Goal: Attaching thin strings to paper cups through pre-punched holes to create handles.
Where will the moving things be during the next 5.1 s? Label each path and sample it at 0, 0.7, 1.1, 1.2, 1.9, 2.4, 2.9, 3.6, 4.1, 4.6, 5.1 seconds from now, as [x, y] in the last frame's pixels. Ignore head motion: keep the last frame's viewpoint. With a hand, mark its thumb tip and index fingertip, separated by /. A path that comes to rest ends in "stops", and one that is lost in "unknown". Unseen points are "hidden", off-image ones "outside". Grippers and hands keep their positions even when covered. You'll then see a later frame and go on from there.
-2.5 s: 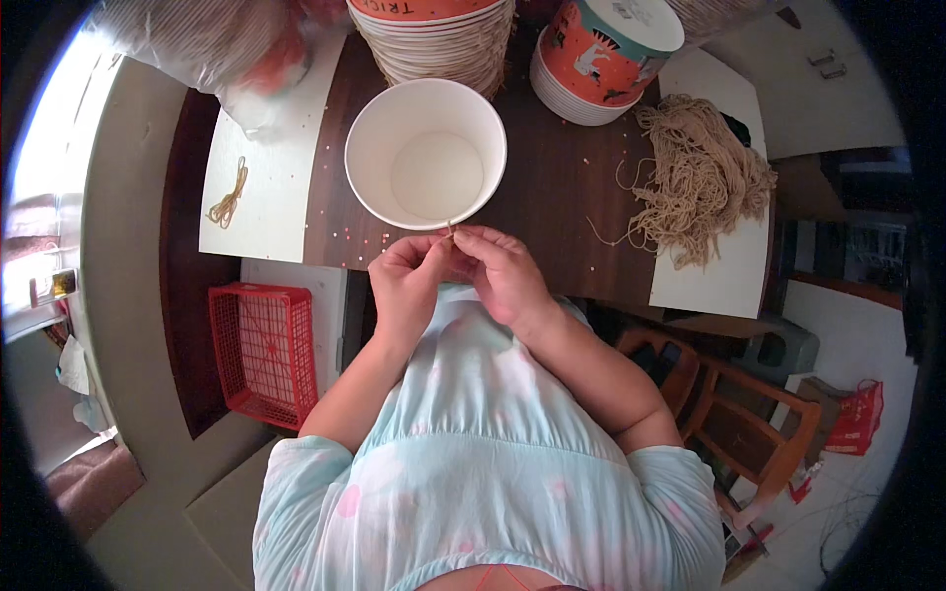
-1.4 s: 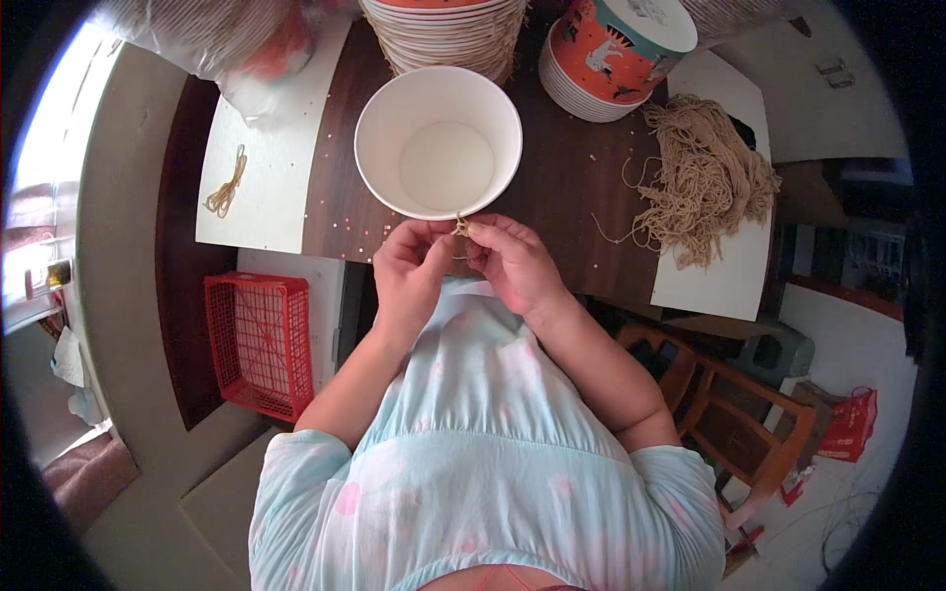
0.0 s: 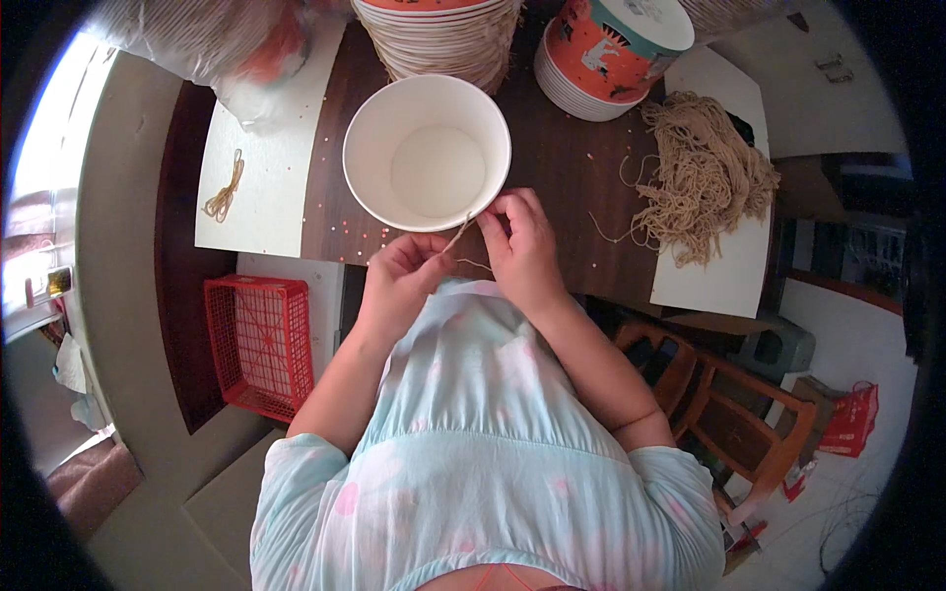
orange and teal paper cup with white interior: [427, 154] [434, 171] [532, 195] [548, 177] [548, 177] [548, 177] [519, 200] [535, 222] [536, 237] [530, 242] [539, 226]
thin tan twine string: [454, 241] [485, 271] [461, 235] [470, 226] [527, 230] [576, 216] [581, 218] [565, 253] [564, 264] [573, 264] [590, 254]
left hand: [444, 254]/[450, 251] [455, 344]/[468, 336] [340, 238]/[349, 253] [395, 216]/[401, 237] [494, 224]/[504, 243] [507, 262]/[504, 274] [460, 163]/[464, 146] [469, 173]/[483, 152] [492, 178]/[482, 177] [476, 191]/[471, 187] [476, 208]/[467, 193]
right hand: [480, 217]/[492, 209] [502, 241]/[500, 235] [604, 254]/[600, 230] [610, 264]/[594, 200] [543, 224]/[547, 221] [518, 278]/[512, 240] [568, 160]/[571, 157] [609, 174]/[614, 178] [600, 193]/[600, 196] [589, 195]/[592, 198] [579, 173]/[579, 167]

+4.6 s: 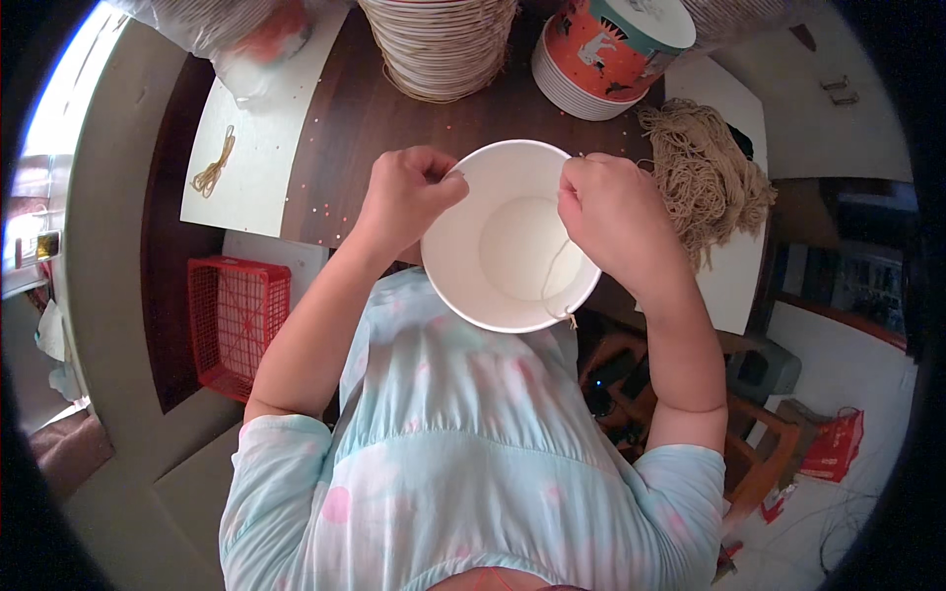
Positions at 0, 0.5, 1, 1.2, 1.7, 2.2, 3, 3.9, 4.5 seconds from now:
orange and teal paper cup with white interior: [511, 236] [521, 221] [534, 230] [536, 230] [546, 201] [535, 179] [529, 197] [485, 155] [445, 148]
thin tan twine string: [554, 262] [574, 253] [493, 200] [481, 197] [585, 201] [469, 211] [460, 210] [440, 227] [424, 200]
left hand: [460, 180]/[455, 177] [458, 198]/[451, 183] [443, 198]/[455, 191] [441, 196]/[457, 191] [455, 208]/[460, 198] [420, 222]/[423, 228] [445, 231]/[456, 231] [435, 245]/[440, 238] [430, 245]/[431, 239]
right hand: [576, 191]/[580, 194] [567, 168]/[568, 162] [483, 203]/[487, 198] [480, 202]/[485, 197] [479, 205]/[486, 205] [517, 276]/[521, 219] [482, 194]/[484, 173] [465, 263]/[465, 255] [453, 237]/[432, 237]

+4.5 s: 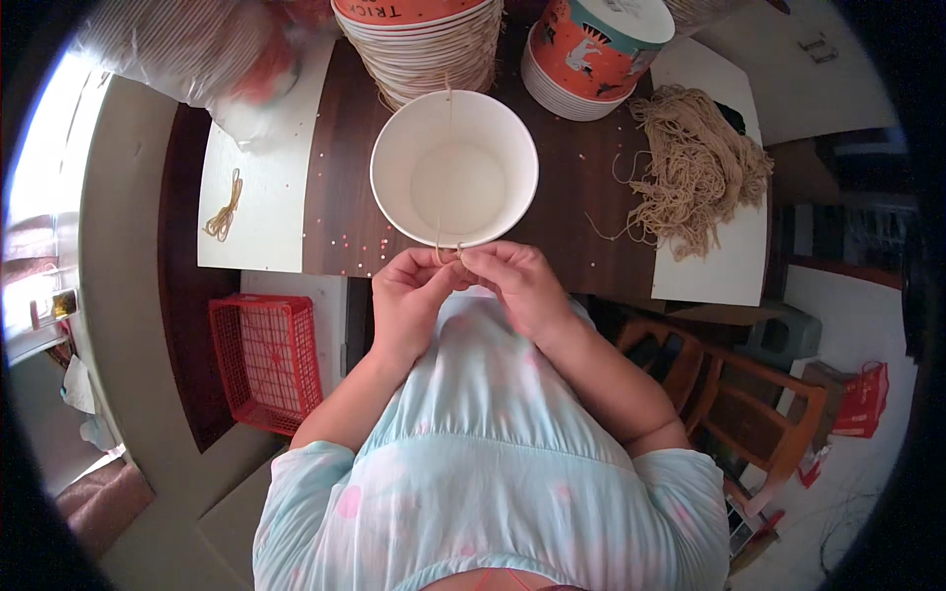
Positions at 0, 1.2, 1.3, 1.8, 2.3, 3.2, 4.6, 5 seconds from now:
orange and teal paper cup with white interior: [454, 170] [453, 170] [453, 170] [440, 177] [448, 165] [483, 164] outside outside
orange and teal paper cup with white interior: [597, 43] [597, 43] [597, 43] [597, 43] [597, 43] [597, 43] [599, 33] outside
thin tan twine string: [440, 222] [453, 184] [452, 184] [441, 224] [450, 223] [474, 176] hidden hidden
left hand: [452, 263]/[452, 258] [454, 277]/[459, 260] [444, 277]/[447, 261] [434, 265]/[434, 267] [454, 267]/[446, 270] [399, 225]/[429, 244] [528, 139]/[485, 71] [586, 89]/[540, 33]
right hand: [473, 253]/[453, 255] [469, 247]/[456, 251] [470, 246]/[455, 246] [472, 261]/[472, 257] [466, 275]/[473, 258] [540, 147]/[552, 126] [608, 49]/[622, 29] outside

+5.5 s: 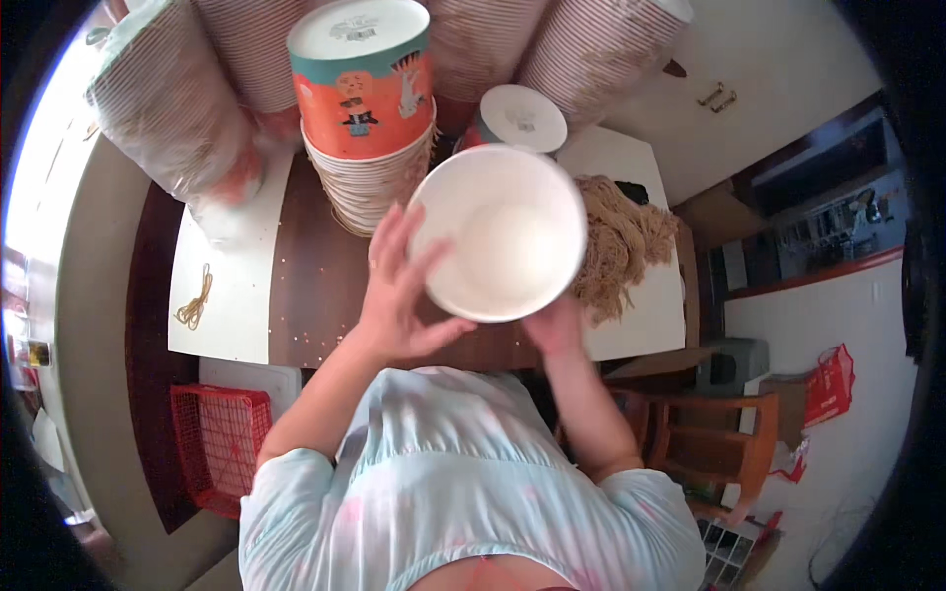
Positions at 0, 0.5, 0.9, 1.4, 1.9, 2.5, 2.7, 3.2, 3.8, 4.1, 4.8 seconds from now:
orange and teal paper cup with white interior: [497, 233] [423, 289] [427, 293] [427, 293] [427, 293] [427, 294] [421, 305] [435, 339] [433, 357] [439, 343] [453, 313]
thin tan twine string: [538, 303] [548, 291] [519, 307] [514, 325] [507, 327] [519, 311] [507, 311] hidden hidden hidden [496, 277]
left hand: [448, 296]/[435, 242] [410, 355]/[412, 345] [471, 373]/[467, 355] [457, 396]/[459, 390] [437, 407]/[433, 404] [372, 286]/[366, 271] [361, 279]/[367, 266] [380, 299]/[403, 267] [397, 296]/[396, 294] [403, 304]/[392, 286] [388, 319]/[390, 300]
right hand: [554, 269]/[539, 249] [513, 312]/[517, 307] [490, 359]/[497, 350] [457, 402]/[459, 371] [461, 399]/[457, 395] [457, 251]/[460, 247] [457, 262]/[462, 260] [480, 283]/[486, 281] [472, 303]/[478, 300] [463, 286]/[468, 283] [417, 303]/[420, 301]

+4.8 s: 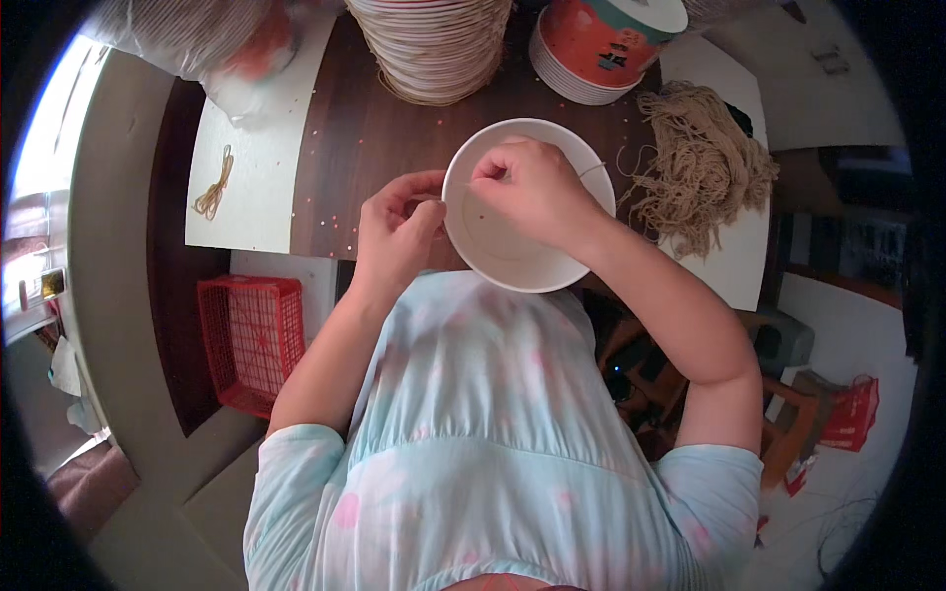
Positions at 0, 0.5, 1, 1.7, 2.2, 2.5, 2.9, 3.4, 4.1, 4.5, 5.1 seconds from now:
orange and teal paper cup with white interior: [528, 205] [528, 206] [533, 205] [551, 187] [528, 157] [516, 174] [516, 174] [512, 166] [529, 144] [499, 135] [399, 146]
thin tan twine string: [591, 170] [586, 174] [586, 174] [462, 233] [489, 239] [484, 233] [468, 244] [469, 256] [536, 239] [569, 228] [547, 227]
left hand: [440, 202]/[447, 178] [431, 197]/[445, 178] [443, 191]/[451, 175] [439, 248]/[439, 247] [465, 252]/[479, 226] [460, 260]/[471, 241] [452, 263]/[454, 244] [449, 282]/[456, 233] [490, 228]/[473, 210] [460, 231]/[443, 211] [430, 236]/[416, 232]
right hand: [481, 186]/[485, 184] [472, 182]/[478, 182] [467, 184]/[471, 180] [509, 276]/[523, 246] [497, 267]/[501, 257] [501, 292]/[490, 256] [482, 256]/[486, 251] [479, 280]/[484, 281] [492, 278]/[494, 269] [491, 226]/[489, 215] [450, 229]/[432, 227]

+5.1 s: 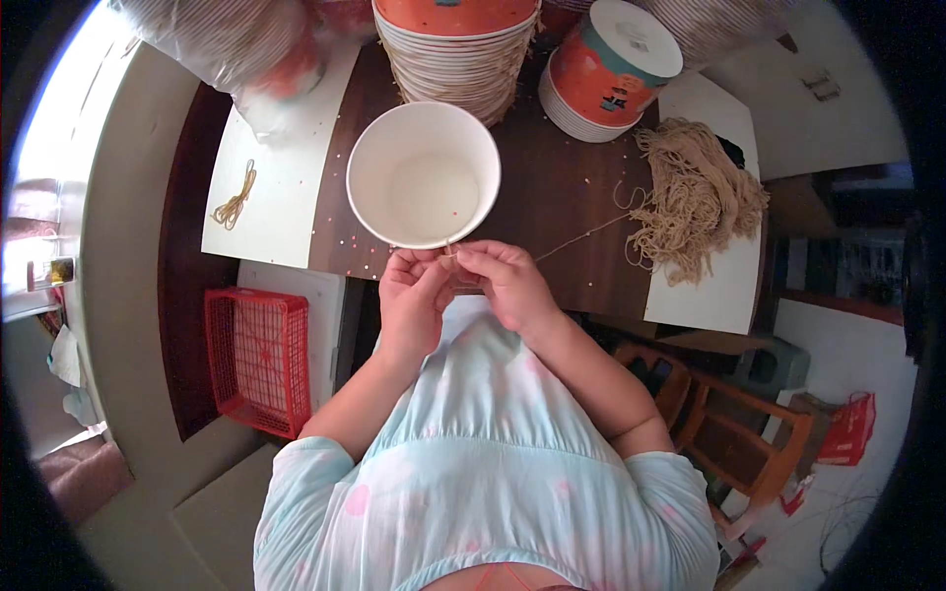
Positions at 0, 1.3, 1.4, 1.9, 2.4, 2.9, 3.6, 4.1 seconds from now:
orange and teal paper cup with white interior: [424, 174] [453, 180] [457, 180] [449, 181] [463, 182] [529, 225] [538, 238] [541, 231]
thin tan twine string: [551, 253] [473, 273] [473, 273] [489, 280] [498, 311] [454, 267] [450, 268] [558, 223]
left hand: [446, 257]/[434, 254] [452, 269]/[451, 262] [451, 268]/[449, 261] [461, 288]/[464, 281] [495, 373]/[502, 372] [341, 251]/[344, 263] [425, 232]/[423, 254] [524, 242]/[528, 208]
right hand: [464, 252]/[448, 249] [500, 246]/[487, 242] [500, 245]/[493, 242] [510, 252]/[524, 219] [488, 265]/[484, 257] [592, 282]/[593, 275] [611, 205]/[602, 208] [592, 214]/[583, 222]

